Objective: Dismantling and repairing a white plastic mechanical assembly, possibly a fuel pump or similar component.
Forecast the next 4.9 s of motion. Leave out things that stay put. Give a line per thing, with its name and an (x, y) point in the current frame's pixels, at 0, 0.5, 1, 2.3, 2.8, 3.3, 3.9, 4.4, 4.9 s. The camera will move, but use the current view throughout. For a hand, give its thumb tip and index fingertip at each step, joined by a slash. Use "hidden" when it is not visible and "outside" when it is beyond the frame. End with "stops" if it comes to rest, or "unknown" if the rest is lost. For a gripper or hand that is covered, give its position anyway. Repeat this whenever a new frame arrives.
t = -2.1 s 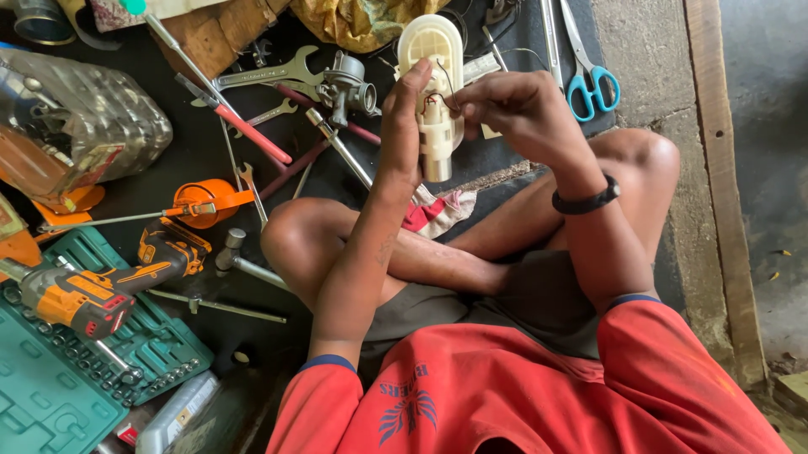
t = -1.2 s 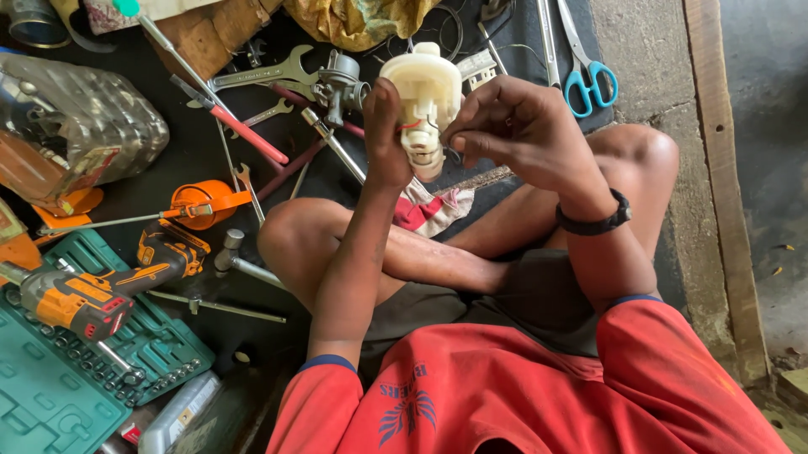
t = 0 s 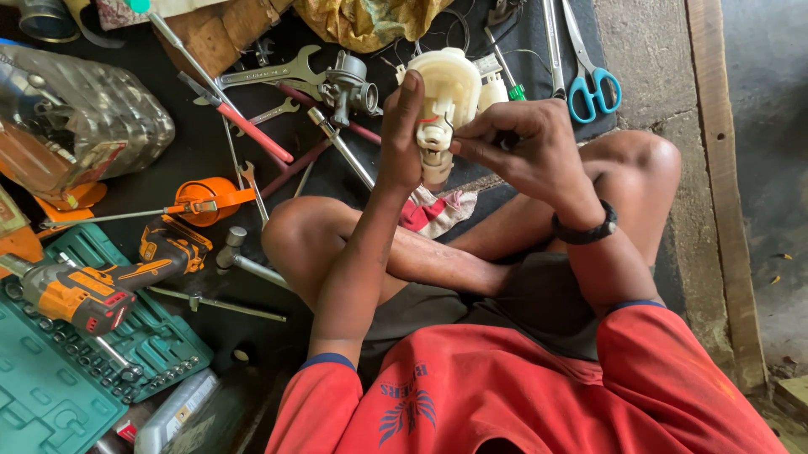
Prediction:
white plastic fuel pump assembly with metal motor: (439, 113) (433, 110) (443, 120) (450, 116) (431, 111) (432, 107) (427, 75) stops
left hand: (407, 79)/(451, 86) (394, 68)/(445, 67) (408, 72)/(459, 88) (413, 76)/(467, 86) (391, 69)/(443, 76) (394, 68)/(441, 69) (419, 77)/(419, 65) (427, 84)/(427, 73) (418, 81)/(425, 71)
right hand: (456, 143)/(462, 132) (459, 136)/(450, 130) (473, 162)/(466, 163) (468, 136)/(497, 129) (453, 125)/(475, 111) (453, 124)/(472, 111) (440, 98)/(451, 69) (444, 93)/(458, 69) (442, 93)/(459, 69)

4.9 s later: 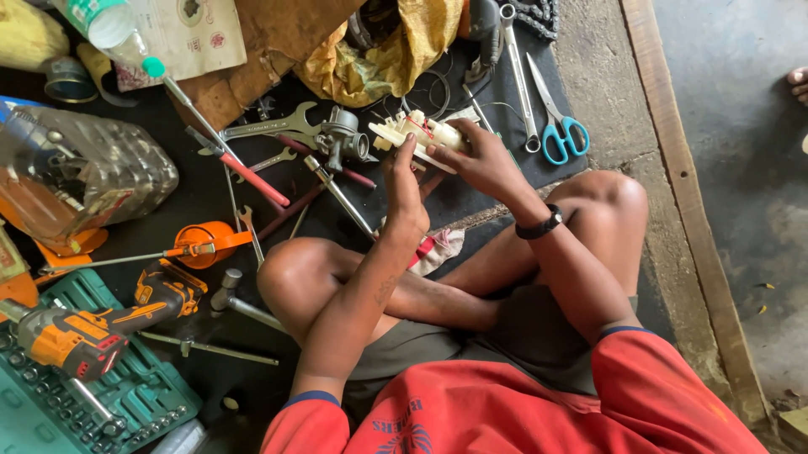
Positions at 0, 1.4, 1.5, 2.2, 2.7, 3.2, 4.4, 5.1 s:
white plastic fuel pump assembly with metal motor: (419, 136) (429, 130) (428, 129) (438, 124) (440, 131) (438, 131) (444, 123) (448, 113)
left hand: (409, 139)/(416, 130) (426, 132)/(431, 119) (423, 128)/(425, 109) (438, 134)/(442, 112) (439, 139)/(433, 127) (417, 134)/(406, 108) (437, 144)/(447, 126) (448, 146)/(457, 129)
right hand: (431, 149)/(446, 128) (442, 147)/(456, 121) (441, 150)/(459, 120) (444, 149)/(471, 116) (436, 152)/(464, 122) (442, 151)/(466, 121) (447, 144)/(477, 116) (459, 138)/(486, 109)

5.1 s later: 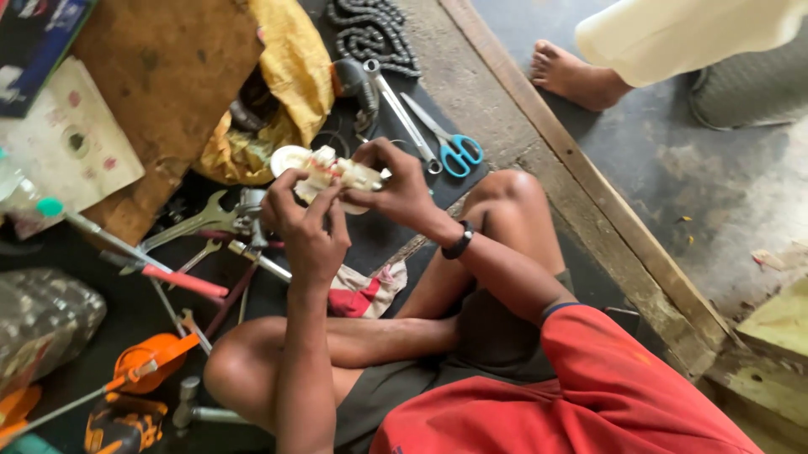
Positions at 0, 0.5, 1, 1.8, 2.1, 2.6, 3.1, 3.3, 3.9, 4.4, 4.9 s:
white plastic fuel pump assembly with metal motor: (326, 173) (332, 164) (328, 168) (320, 178) (321, 201) (356, 226) (325, 203) (320, 202) (329, 199) (333, 198) (348, 196)
left hand: (336, 200)/(338, 184) (342, 198)/(339, 180) (321, 189)/(317, 185) (328, 186)/(324, 190) (287, 196)/(264, 178) (341, 202)/(378, 216) (306, 197)/(306, 171) (302, 199)/(301, 171) (329, 217)/(323, 182) (332, 217)/(332, 189) (351, 211)/(353, 204)
right hand: (345, 190)/(359, 159) (352, 185)/(362, 152) (347, 189)/(360, 154) (343, 196)/(356, 165) (346, 209)/(347, 172) (357, 215)/(351, 176) (336, 219)/(340, 202) (340, 216)/(340, 202) (336, 208)/(337, 197) (340, 207)/(341, 197) (351, 205)/(360, 197)

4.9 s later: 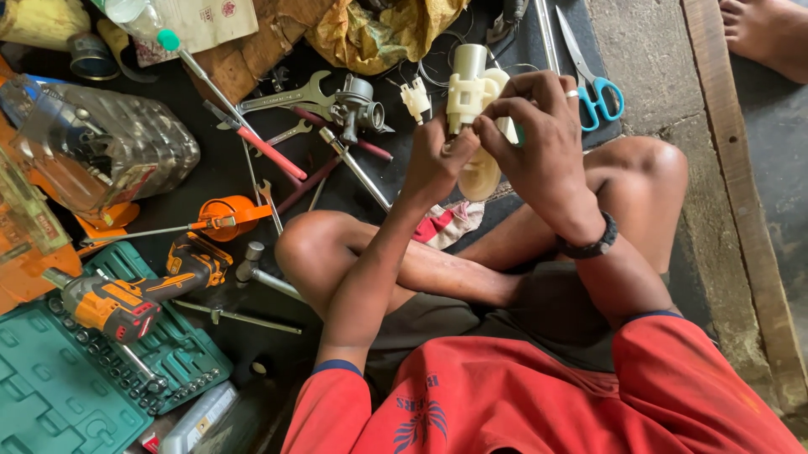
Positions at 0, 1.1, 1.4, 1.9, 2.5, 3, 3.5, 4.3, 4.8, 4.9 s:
white plastic fuel pump assembly with metal motor: (476, 113) (474, 116) (470, 107) (482, 91) (376, 82) (322, 104) (416, 114) (310, 90) (354, 97) (358, 97)
white plastic slotted pump housing cap: (415, 97) (415, 97) (415, 97) (415, 97) (415, 97) (415, 97) (427, 100) (448, 106) (468, 100) (468, 100)
left hand: (472, 132)/(473, 124) (454, 123)/(464, 84) (437, 116)/(448, 72) (446, 113)/(433, 70) (403, 100)/(374, 68) (346, 109)/(314, 79) (456, 132)/(402, 78) (346, 90)/(285, 64) (396, 104)/(330, 66) (401, 106)/(336, 69)
right hand: (479, 125)/(494, 118) (483, 124)/(504, 107) (488, 113)/(497, 73) (519, 68)/(488, 38) (486, 124)/(509, 93) (429, 128)/(426, 87) (418, 133)/(417, 110) (440, 127)/(438, 82) (469, 112)/(467, 71) (470, 108)/(467, 68)

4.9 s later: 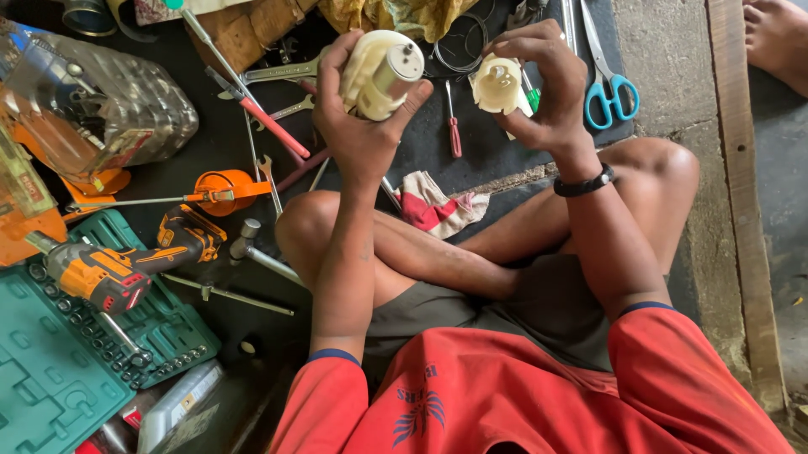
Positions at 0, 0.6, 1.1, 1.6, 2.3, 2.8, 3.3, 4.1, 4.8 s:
white plastic fuel pump assembly with metal motor: (381, 73) (407, 85) (413, 85) (415, 87) (416, 86) (419, 89) (417, 90) (424, 97) (428, 98)
white plastic slotted pump housing cap: (499, 86) (511, 77) (508, 78) (505, 78) (507, 71) (485, 85) (481, 88) (474, 100) (493, 91)
left hand: (425, 87)/(361, 40) (443, 92)/(384, 41) (441, 92)/(388, 42) (437, 92)/(389, 42) (434, 87)/(393, 41) (444, 88)/(408, 46) (444, 92)/(406, 45) (443, 92)/(420, 48) (451, 112)/(426, 51)
right hand: (496, 95)/(499, 51) (505, 90)/(519, 42) (505, 93)/(524, 49) (504, 89)/(522, 45) (536, 64)/(526, 46) (495, 89)/(501, 58) (488, 108)/(493, 69) (489, 119)/(479, 92) (507, 111)/(510, 83)

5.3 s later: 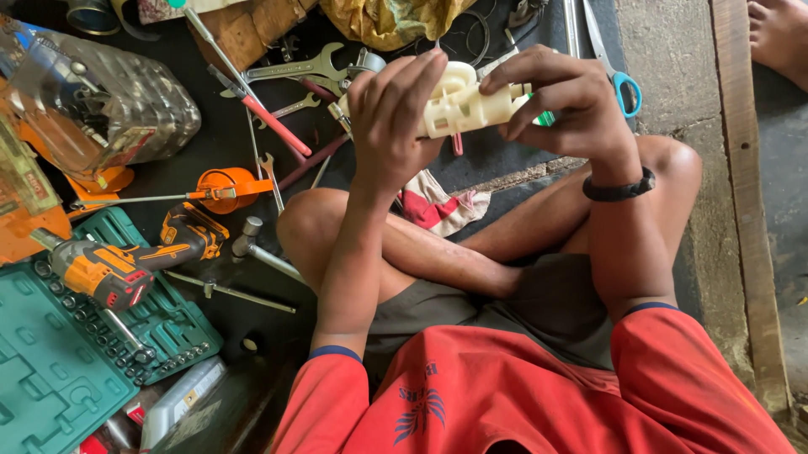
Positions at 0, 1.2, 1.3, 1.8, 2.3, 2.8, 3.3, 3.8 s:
white plastic fuel pump assembly with metal motor: (438, 103) (431, 109) (432, 108) (443, 103) (454, 111) (452, 119) (462, 136) (457, 131)
white plastic slotted pump housing cap: (485, 106) (492, 115) (494, 114) (487, 107) (495, 109) (494, 113) (500, 133) (503, 117)
left hand: (459, 110)/(441, 60) (439, 104)/(442, 91) (435, 104)/(445, 91) (465, 103)/(444, 67) (465, 131)/(462, 84) (477, 141)/(480, 79) (496, 156)/(491, 106) (469, 172)/(443, 83)
right hand: (504, 134)/(513, 130) (496, 141)/(497, 97) (494, 139)/(498, 92) (493, 138)/(493, 83) (533, 104)/(495, 75) (526, 101)/(478, 79) (528, 121)/(487, 105) (535, 84)/(476, 104)

